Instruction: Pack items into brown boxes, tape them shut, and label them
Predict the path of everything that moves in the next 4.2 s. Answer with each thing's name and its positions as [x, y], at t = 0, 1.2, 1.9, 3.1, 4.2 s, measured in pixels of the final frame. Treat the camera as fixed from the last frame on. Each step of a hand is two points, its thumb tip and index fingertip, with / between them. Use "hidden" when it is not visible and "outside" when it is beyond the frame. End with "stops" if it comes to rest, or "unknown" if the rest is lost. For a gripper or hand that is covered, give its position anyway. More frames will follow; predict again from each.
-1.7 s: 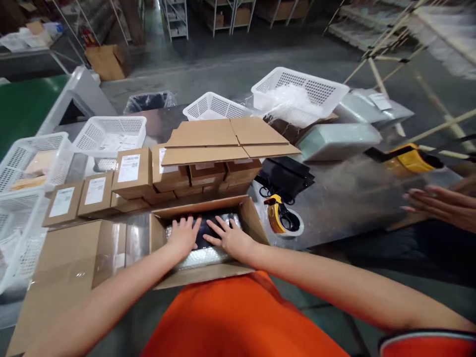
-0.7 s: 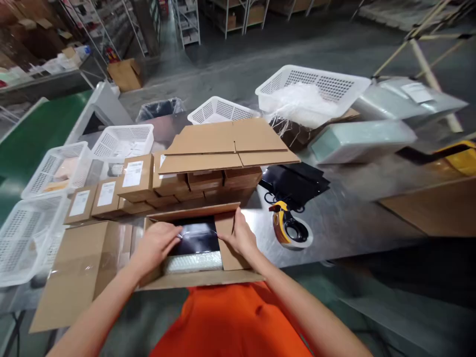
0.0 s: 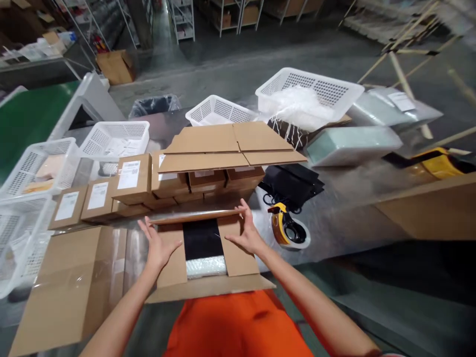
brown cardboard box with packed goods: [205, 253] [202, 250] [194, 256] [212, 255] [211, 256]
yellow tape dispenser: [288, 227] [288, 227] [288, 227] [243, 251] [243, 253]
left hand: [180, 237]/[147, 217] [175, 247]/[157, 229] [175, 246]/[164, 239] [182, 244]/[174, 236] [208, 229]/[224, 237]
right hand: [225, 234]/[238, 205] [226, 241]/[243, 213] [254, 232]/[256, 219] [266, 241]/[269, 253] [265, 244]/[267, 255]

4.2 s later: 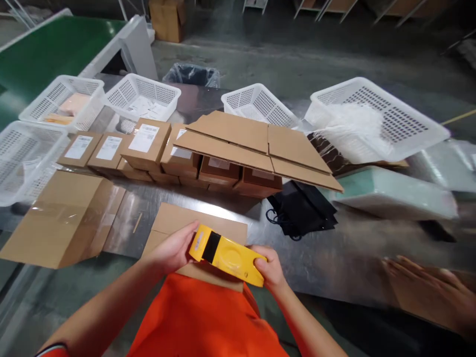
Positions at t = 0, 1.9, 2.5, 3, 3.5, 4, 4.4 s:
yellow tape dispenser: [228, 256] [196, 252] [201, 247] [208, 246] [192, 245] [281, 276] [273, 269]
left hand: [202, 221]/[214, 235] [114, 215]/[112, 220] [158, 224]/[158, 228] [156, 226]/[159, 224] [154, 227]/[155, 212] [157, 245]/[164, 211] [173, 219]/[156, 206]
right hand: [255, 259]/[251, 268] [203, 245]/[223, 258] [196, 238]/[216, 252] [203, 240]/[216, 253] [192, 235]/[214, 249] [295, 271]/[315, 289] [291, 266]/[294, 275]

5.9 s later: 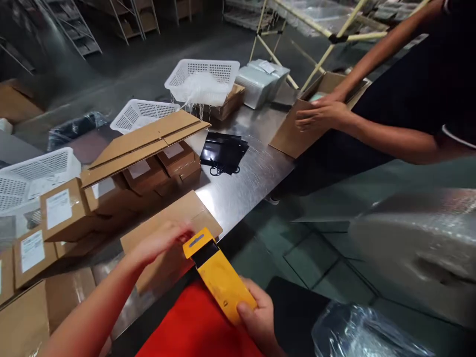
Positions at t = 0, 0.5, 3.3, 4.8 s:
brown cardboard box with packed goods: [170, 238] [170, 238] [192, 242] [191, 238]
yellow tape dispenser: [219, 276] [208, 334] [220, 302] outside
left hand: [184, 216]/[182, 232] [170, 233]/[161, 238] [186, 306]/[174, 257] [183, 289]/[175, 250]
right hand: [241, 302]/[229, 297] [221, 355]/outside [229, 312]/[233, 328] outside

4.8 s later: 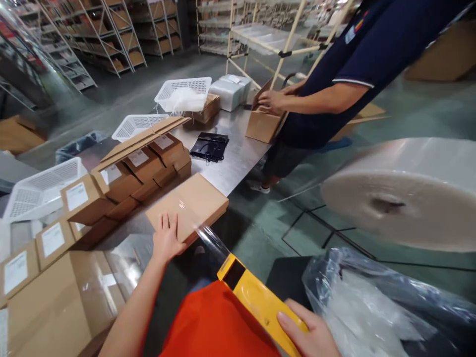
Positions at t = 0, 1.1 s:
brown cardboard box with packed goods: [188, 208] [177, 201]
yellow tape dispenser: [260, 302] [218, 225]
left hand: [185, 242]/[175, 214] [153, 192]/[158, 197]
right hand: [273, 307]/[284, 328] [228, 224]/[230, 236]

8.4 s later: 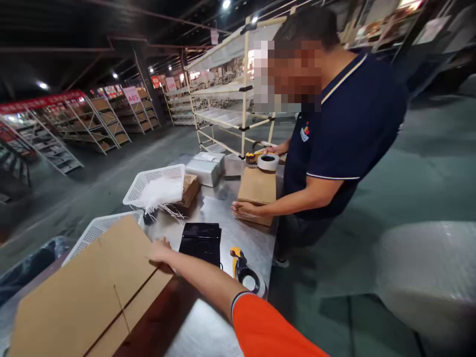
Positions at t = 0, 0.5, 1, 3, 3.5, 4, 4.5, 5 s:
yellow tape dispenser: [246, 273] [246, 273] [246, 273] [246, 273] [246, 273] [246, 273] [254, 284] outside
foldable empty cardboard box: hidden [20, 326] outside outside outside outside outside outside
right hand: [141, 255]/[149, 252] [150, 264]/[148, 248] [197, 334]/[196, 316] outside outside/[155, 342] [208, 307]/[211, 290] [246, 299]/[246, 299] outside

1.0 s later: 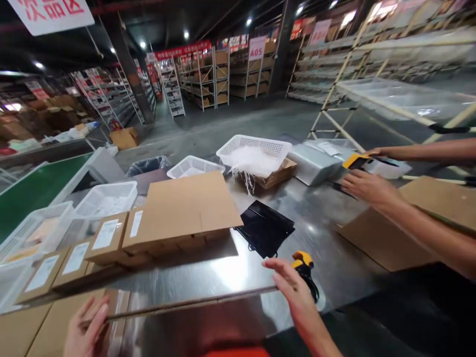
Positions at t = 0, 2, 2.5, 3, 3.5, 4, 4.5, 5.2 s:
yellow tape dispenser: [306, 276] [306, 276] [306, 276] [306, 276] [318, 301] [225, 305] [243, 312] [206, 305]
foldable empty cardboard box: [190, 307] [184, 309] [183, 326] [171, 326] [198, 335] [204, 325] [205, 315] [205, 315]
left hand: [113, 305]/[100, 294] [140, 301]/[126, 277] [140, 315]/[126, 294] [140, 318]/[135, 307] [161, 315]/[153, 299] [158, 312]/[154, 294] [173, 293]/[185, 305] [104, 311]/[104, 326]
right hand: [272, 275]/[266, 265] [214, 285]/[216, 270] [207, 294]/[220, 253] [263, 271]/[269, 263] [320, 300]/[314, 300] [226, 288]/[235, 299] [236, 288]/[243, 302] [173, 289]/[193, 304]

